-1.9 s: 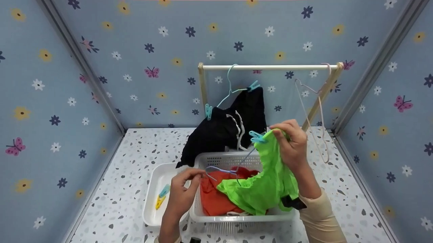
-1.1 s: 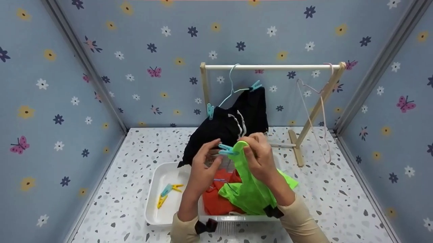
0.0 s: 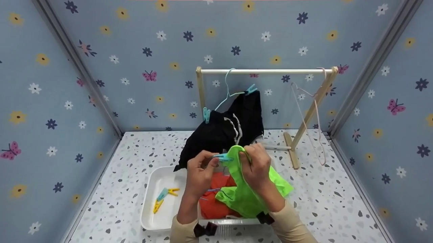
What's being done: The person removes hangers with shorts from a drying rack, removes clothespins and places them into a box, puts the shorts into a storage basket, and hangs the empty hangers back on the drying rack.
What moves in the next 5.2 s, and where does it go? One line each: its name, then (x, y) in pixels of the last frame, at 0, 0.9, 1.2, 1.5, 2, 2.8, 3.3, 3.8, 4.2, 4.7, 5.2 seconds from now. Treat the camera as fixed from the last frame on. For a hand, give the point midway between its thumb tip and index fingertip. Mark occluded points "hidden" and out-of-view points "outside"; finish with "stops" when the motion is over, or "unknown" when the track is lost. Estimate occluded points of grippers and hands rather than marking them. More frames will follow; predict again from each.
neon green shorts: (248, 189) (245, 190) (247, 189) (247, 187) (248, 187) (248, 189) (251, 189) (253, 189) (252, 191) (257, 190) (263, 185)
light blue hanger: (219, 190) (219, 189) (221, 188) (220, 188) (221, 188) (220, 189) (223, 188) (226, 188) (226, 190) (232, 184) (239, 172)
teal clothespin: (223, 157) (216, 157) (213, 161) (206, 162) (182, 164) (168, 181) (167, 186) (167, 201) stops
left hand: (215, 155) (205, 155) (203, 158) (198, 157) (181, 156) (163, 177) (161, 181) (162, 182) (165, 182) (179, 182) (188, 180)
right hand: (236, 149) (237, 150) (241, 149) (242, 148) (242, 150) (244, 153) (250, 152) (253, 152) (252, 153) (265, 149) (297, 141)

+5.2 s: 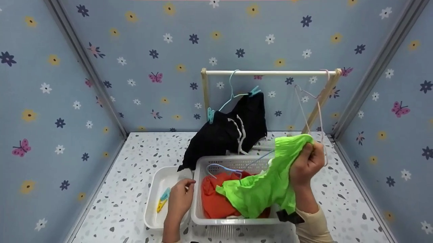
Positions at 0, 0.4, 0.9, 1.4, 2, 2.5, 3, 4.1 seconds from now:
neon green shorts: (266, 184) (267, 176) (264, 177) (251, 179) (241, 183) (238, 186) (232, 188) (231, 193)
light blue hanger: (243, 171) (243, 153) (243, 148) (233, 142) (229, 148) (227, 152) (219, 159) (220, 167)
left hand: (191, 180) (205, 179) (215, 172) (200, 166) (190, 161) (190, 163) (196, 164) (196, 172)
right hand: (300, 140) (320, 143) (319, 149) (298, 154) (282, 157) (272, 160) (265, 162) (261, 167)

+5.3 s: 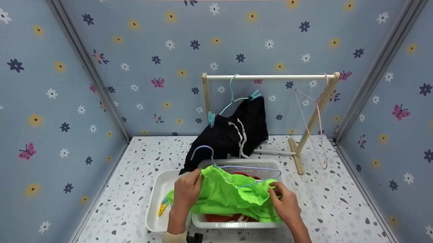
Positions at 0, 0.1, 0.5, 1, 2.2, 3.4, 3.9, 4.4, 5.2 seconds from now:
neon green shorts: (229, 196) (228, 196) (228, 195) (230, 196) (241, 196) stops
light blue hanger: (219, 167) (220, 167) (222, 168) (231, 171) (263, 179) (276, 184) (281, 185) (289, 186) (293, 183)
left hand: (197, 173) (197, 172) (198, 173) (204, 173) (234, 171) (224, 179) (221, 180) (219, 180) (220, 177)
right hand: (263, 183) (262, 184) (265, 183) (274, 174) (271, 171) (288, 179) (296, 181) (305, 182) (310, 181)

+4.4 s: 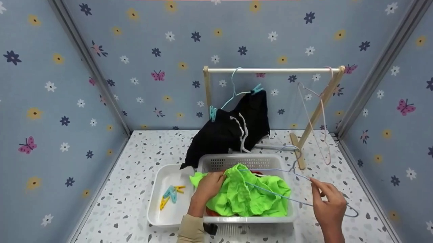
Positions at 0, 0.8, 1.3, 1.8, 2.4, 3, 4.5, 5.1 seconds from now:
light blue hanger: (290, 181) (295, 178) (305, 179) (303, 175) (298, 177) (304, 168) (299, 105) (300, 108)
left hand: (221, 175) (222, 171) (220, 172) (215, 176) (200, 138) (198, 86) (204, 78) (203, 78)
right hand: (307, 178) (312, 177) (322, 180) (319, 182) (303, 191) (302, 183) (301, 111) (300, 114)

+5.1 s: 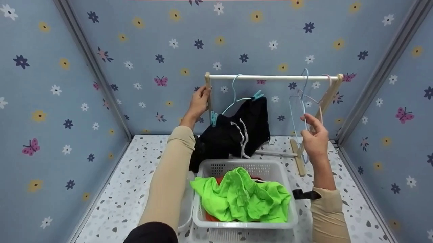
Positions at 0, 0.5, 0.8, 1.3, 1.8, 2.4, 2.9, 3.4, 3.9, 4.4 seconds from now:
black shorts: (231, 135) (231, 135) (231, 135) (231, 135) (231, 135) (233, 133) (244, 129) (252, 133) (258, 140) (263, 141)
teal hanger: (235, 102) (235, 102) (235, 102) (235, 102) (235, 102) (236, 102) (240, 101) (250, 102) (270, 102) (277, 102)
teal clothespin: (214, 119) (214, 119) (214, 119) (214, 119) (214, 119) (214, 119) (227, 125) (245, 129) (273, 131) (283, 129)
teal clothespin: (258, 95) (258, 95) (258, 95) (258, 95) (258, 95) (257, 96) (256, 86) (258, 86) (266, 86) (268, 90)
right hand: (299, 120) (297, 125) (296, 126) (287, 127) unknown

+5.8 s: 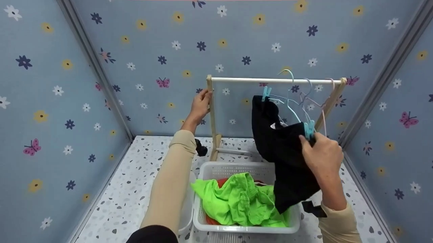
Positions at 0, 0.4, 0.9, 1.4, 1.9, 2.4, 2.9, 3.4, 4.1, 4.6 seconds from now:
black shorts: (288, 150) (300, 155) (301, 162) (289, 173) (285, 175) (279, 174) (270, 175) (261, 180) (258, 185) (255, 190)
teal hanger: (288, 103) (293, 106) (295, 112) (287, 126) (287, 130) (285, 127) (275, 129) (263, 137) (261, 147) (261, 156)
teal clothespin: (309, 130) (325, 133) (338, 140) (336, 148) (336, 148) (334, 145) (322, 141) (308, 146) (302, 153) (297, 162)
teal clothespin: (267, 94) (263, 97) (252, 104) (239, 122) (234, 127) (229, 127) (217, 131) (208, 143) (211, 153) (217, 162)
left hand: (208, 87) (208, 87) (208, 88) (207, 88) (208, 88) (199, 95) (183, 117) (201, 144) (209, 160) (214, 164)
right hand: (302, 139) (317, 145) (327, 151) (323, 158) (323, 158) (323, 155) (311, 152) (299, 156) (292, 162) (288, 166)

